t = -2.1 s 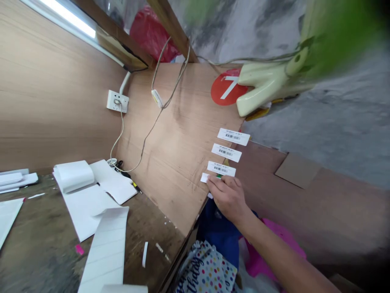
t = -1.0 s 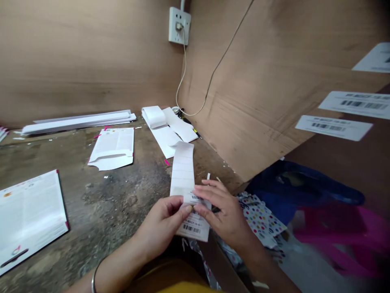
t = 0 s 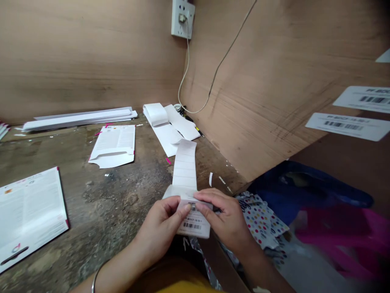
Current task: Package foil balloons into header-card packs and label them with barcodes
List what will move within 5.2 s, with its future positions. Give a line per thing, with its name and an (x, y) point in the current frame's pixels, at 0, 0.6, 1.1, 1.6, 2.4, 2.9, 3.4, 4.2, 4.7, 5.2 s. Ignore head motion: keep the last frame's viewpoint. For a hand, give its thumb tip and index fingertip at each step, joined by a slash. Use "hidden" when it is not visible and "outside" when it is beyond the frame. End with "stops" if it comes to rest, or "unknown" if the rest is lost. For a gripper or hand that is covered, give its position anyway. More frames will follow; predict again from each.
strip of barcode labels on backing paper: (193, 214) (190, 210) (190, 205) (190, 200) (181, 195) (185, 196) (186, 205) (187, 202) (181, 195) (182, 195)
white barcode label: (194, 204) (267, 161) (309, 143) (313, 150) stops
white barcode label: hidden hidden hidden hidden (181, 194) (186, 186) (182, 203) (211, 183) (248, 178) (247, 186)
right hand: (199, 204)/(194, 197) (274, 167)/(272, 167) (319, 158)/(303, 154) (273, 192)/(270, 176) (199, 188)/(207, 167) (192, 194)/(192, 185) (185, 201)/(182, 200) (216, 177)/(212, 180) (251, 184)/(245, 182) (252, 188)/(249, 179)

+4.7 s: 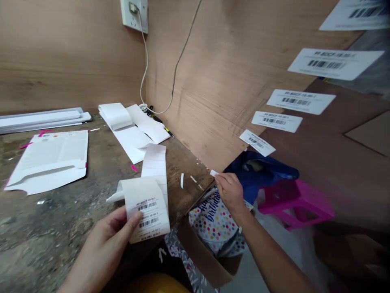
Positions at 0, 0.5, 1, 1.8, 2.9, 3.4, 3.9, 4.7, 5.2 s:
strip of barcode labels on backing paper: (146, 208) (148, 208) (156, 207) (151, 217) (155, 205) (145, 206) (143, 203) (143, 201) (160, 200)
white barcode label: (214, 174) (214, 182) (214, 187) stops
white barcode label: (146, 204) (148, 207) (156, 200) (148, 211) hidden (204, 194) stops
white barcode label: hidden hidden hidden hidden (154, 211) (141, 201) (141, 213) (197, 194) (193, 203)
white barcode label: hidden hidden hidden hidden hidden hidden hidden (144, 206) (157, 204)
left hand: (145, 213)/(150, 207) (144, 215)/(150, 210) (159, 219)/(161, 211) (154, 222)/(162, 219) (155, 211)/(157, 206) (148, 214)/(153, 212) (152, 217)/(158, 221) (145, 207)/(147, 204) (159, 210)/(162, 202)
right hand: (218, 179)/(213, 178) (218, 183)/(215, 175) (168, 200)/(178, 185) (162, 200)/(157, 203) (200, 197)/(199, 184) (157, 208)/(154, 194) (154, 207)/(149, 210) (198, 205)/(193, 199) (168, 203)/(175, 186)

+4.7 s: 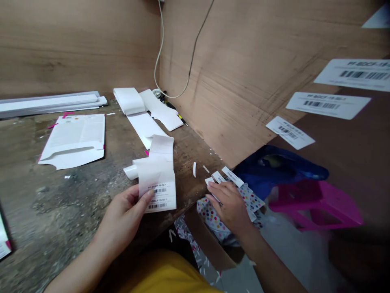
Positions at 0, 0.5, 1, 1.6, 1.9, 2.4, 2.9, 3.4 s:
strip of barcode labels on backing paper: (157, 184) (173, 185) (158, 181) (159, 187) (154, 175) (157, 178) (162, 181) (154, 181)
white barcode label: (158, 189) (174, 186) (168, 193) (224, 162) (200, 191) (203, 194) stops
white barcode label: hidden hidden hidden (161, 195) (155, 182) (158, 186) (164, 183) (159, 195)
left hand: (158, 189)/(160, 188) (173, 195)/(175, 187) (166, 198)/(169, 200) (161, 196)/(164, 198) (154, 185)/(154, 183) (159, 189)/(160, 186) (165, 198)/(167, 194) (163, 200)/(173, 201)
right hand: (210, 194)/(206, 188) (181, 189)/(188, 172) (168, 201)/(162, 188) (223, 169)/(221, 168) (208, 200)/(203, 201) (222, 191)/(216, 185) (181, 183)/(183, 170) (169, 196)/(160, 194)

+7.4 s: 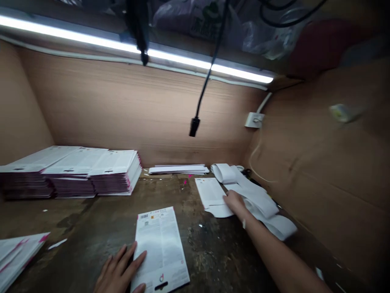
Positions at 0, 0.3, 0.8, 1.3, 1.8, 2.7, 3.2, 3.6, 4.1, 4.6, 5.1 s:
single white and pink balloon pack: (160, 248) (161, 245) (155, 239) (155, 239) (155, 239) (155, 239) (155, 239) (155, 239) hidden hidden hidden
bundle of happy birthday balloon packs: hidden hidden (121, 160) (124, 152) (126, 154) (154, 239) (157, 241) (159, 244) (183, 234) (192, 281) (194, 253)
left hand: (140, 279)/(145, 253) (135, 273)/(140, 248) (135, 161)/(128, 156) (132, 161)/(129, 158) (133, 165)/(131, 160) (157, 264)/(158, 238) (156, 231)/(148, 227) (158, 238)/(144, 228) (176, 241)/(167, 221) (166, 271)/(173, 237) (175, 261)/(173, 242)
right hand: (222, 193)/(225, 191) (204, 206)/(202, 203) (175, 259)/(166, 245) (170, 257)/(167, 244) (171, 258)/(165, 244) (187, 231)/(180, 236) (176, 244)/(176, 227) (178, 246)/(179, 221) (198, 235)/(192, 215) (202, 268)/(191, 256) (211, 247)/(200, 224)

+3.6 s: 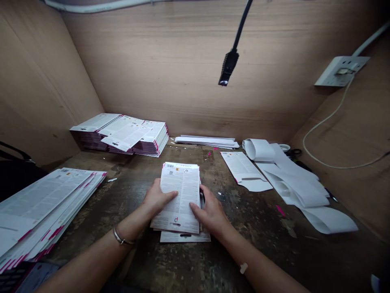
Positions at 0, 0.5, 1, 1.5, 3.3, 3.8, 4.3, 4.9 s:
bundle of happy birthday balloon packs: (179, 197) (198, 193) (201, 229) (207, 210) (201, 225) stops
white paper band: hidden hidden hidden hidden hidden (213, 140) (216, 136) (219, 196)
left hand: (178, 193)/(167, 183) (191, 196)/(185, 180) (179, 215)/(189, 194) (189, 211)/(189, 198) (199, 141)/(197, 139) (196, 141)/(195, 139) (204, 140)/(202, 139) (205, 191)/(198, 179)
right hand: (194, 203)/(198, 185) (213, 197)/(210, 180) (213, 223)/(203, 211) (226, 211)/(218, 190) unknown

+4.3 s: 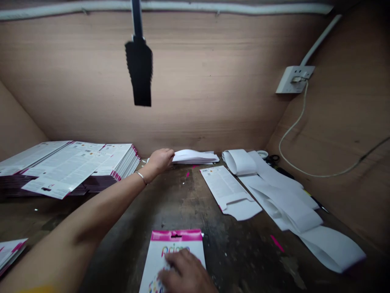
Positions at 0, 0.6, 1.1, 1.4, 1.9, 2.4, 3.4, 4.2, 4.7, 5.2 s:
bundle of happy birthday balloon packs: (174, 265) (174, 265) (174, 265) (174, 265) (174, 265) (174, 265) (174, 265) outside outside outside
white paper band: (190, 155) (189, 269) (204, 279) outside (247, 292) outside outside outside outside outside
left hand: (175, 162)/(175, 161) (165, 269)/(161, 235) outside/(142, 259) outside outside/(118, 292) outside outside outside/(157, 281) outside/(161, 282) unknown
right hand: (169, 277)/(166, 266) (205, 268)/(215, 274) (203, 275)/(214, 292) outside (238, 282)/(240, 290) (195, 290)/outside outside outside outside outside/(212, 279)

